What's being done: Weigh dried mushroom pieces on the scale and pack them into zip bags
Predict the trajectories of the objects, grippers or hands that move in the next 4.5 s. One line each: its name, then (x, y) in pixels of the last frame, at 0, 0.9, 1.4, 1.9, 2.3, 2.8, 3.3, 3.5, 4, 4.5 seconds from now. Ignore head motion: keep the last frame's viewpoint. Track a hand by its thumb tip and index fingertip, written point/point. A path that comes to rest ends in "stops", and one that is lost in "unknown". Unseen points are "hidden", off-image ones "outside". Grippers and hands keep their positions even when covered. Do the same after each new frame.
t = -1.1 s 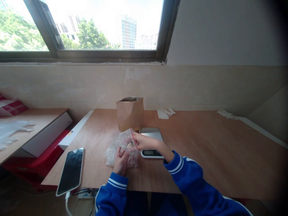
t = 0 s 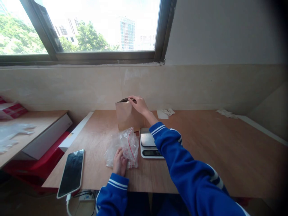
clear zip bag with red seal: (127, 146) (128, 144) (119, 148) (128, 152) stops
left hand: (126, 150)/(124, 148) (124, 146)/(126, 143) (113, 143)/(110, 145) (133, 146)/(133, 139) (132, 143)/(129, 135) (129, 129)/(131, 127) (136, 91)/(137, 90) (135, 97)/(133, 96) (137, 100)/(134, 100) (137, 100)/(132, 102)
right hand: (129, 99)/(127, 99) (143, 128)/(141, 131) (154, 137)/(151, 136) (176, 144)/(173, 144) (176, 147)/(171, 146) (174, 148)/(170, 148) stops

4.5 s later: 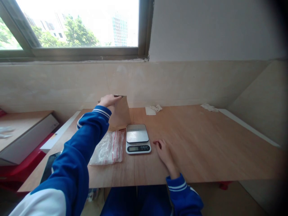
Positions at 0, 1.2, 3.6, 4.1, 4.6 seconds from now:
handful of dried mushroom pieces: hidden (145, 128) (137, 129) stops
few dried mushroom pieces: hidden hidden hidden (136, 119) (136, 136)
left hand: (121, 98)/(117, 101) (145, 129)/(144, 127) (120, 95)/(118, 100) (137, 121)/(136, 119) (139, 138)/(138, 133)
right hand: (158, 143)/(154, 144) (147, 131)/(144, 128) (157, 132)/(154, 133) stops

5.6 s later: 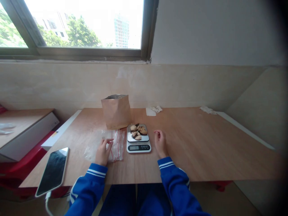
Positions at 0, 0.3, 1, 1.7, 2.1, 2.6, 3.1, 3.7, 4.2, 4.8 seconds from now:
clear zip bag with red seal: (106, 145) (117, 139) (119, 140) (118, 143) (118, 145) (120, 145) (120, 146) (119, 145) (120, 149) (120, 148)
handful of dried mushroom pieces: (139, 129) (139, 129) (139, 129) (139, 129) (139, 129) (137, 130) (126, 142) (122, 140) (121, 140) (124, 141)
few dried mushroom pieces: (136, 136) (136, 136) (136, 136) (135, 134) (128, 136) (119, 137) (118, 141) (116, 141) hidden hidden
left hand: (113, 142)/(114, 141) (122, 142)/(122, 134) (118, 138)/(116, 130) (112, 141)/(111, 139) (114, 141)/(112, 140) (111, 142)/(111, 140) (114, 144)/(111, 139) (110, 144)/(110, 140) (106, 142)/(108, 141) (116, 138)/(116, 135)
right hand: (157, 133)/(154, 133) (131, 142)/(130, 138) (142, 133)/(141, 133) (139, 136)/(136, 135) (136, 127)/(133, 124) (141, 133)/(139, 130) (130, 128)/(128, 126) (133, 128)/(135, 122) (116, 138)/(118, 135) (117, 140)/(117, 138)

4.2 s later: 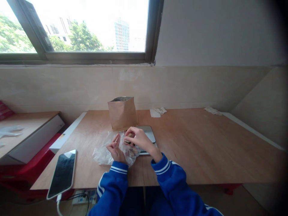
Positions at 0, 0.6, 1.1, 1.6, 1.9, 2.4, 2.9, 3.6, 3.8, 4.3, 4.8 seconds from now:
clear zip bag with red seal: (128, 150) (128, 149) (130, 147) (145, 148) (146, 154) (150, 151) (144, 150) (145, 152) stops
handful of dried mushroom pieces: (129, 142) (132, 143) (135, 144) (151, 148) (152, 157) (156, 156) (151, 154) (155, 157) (155, 157) (153, 158) (153, 156)
few dried mushroom pieces: hidden hidden hidden (142, 150) (143, 159) (145, 156) (139, 155) (142, 158) (143, 158) (140, 159) (139, 158)
left hand: (114, 143)/(115, 143) (123, 140)/(123, 137) (115, 141)/(114, 142) (130, 145)/(129, 140) (136, 145)/(137, 144) (136, 145)/(138, 142) (131, 145)/(133, 142) (131, 146)/(131, 146) (131, 146)/(131, 147) (128, 146)/(128, 148) (131, 147)/(129, 148)
right hand: (125, 139)/(126, 137) (125, 141)/(125, 139) (137, 144)/(140, 136) (159, 141)/(152, 141) (160, 142)/(153, 140) (171, 141)/(162, 138) (160, 141)/(154, 141) (164, 141)/(157, 143) (164, 142)/(158, 143) (162, 142)/(155, 144) (158, 144)/(156, 143)

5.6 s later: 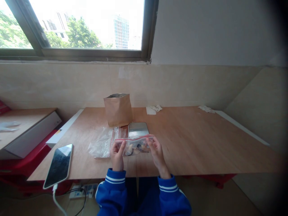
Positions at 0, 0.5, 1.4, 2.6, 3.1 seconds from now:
left hand: (125, 142)/(124, 143) (125, 142)/(124, 141) (129, 142)/(129, 142) (133, 144)/(132, 141) (135, 145)/(135, 143)
right hand: (147, 139)/(145, 137) (146, 141)/(146, 141) (144, 142)/(143, 144) (142, 142)/(140, 142) (139, 144)/(138, 144)

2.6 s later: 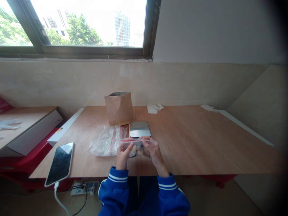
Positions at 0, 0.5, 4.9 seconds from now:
clear zip bag with red seal: (137, 148) (137, 148) (168, 129)
smartphone in white case: (60, 164) (60, 164) (67, 164)
left hand: (134, 143)/(133, 140) (136, 144)/(136, 142) (77, 157)/(59, 161)

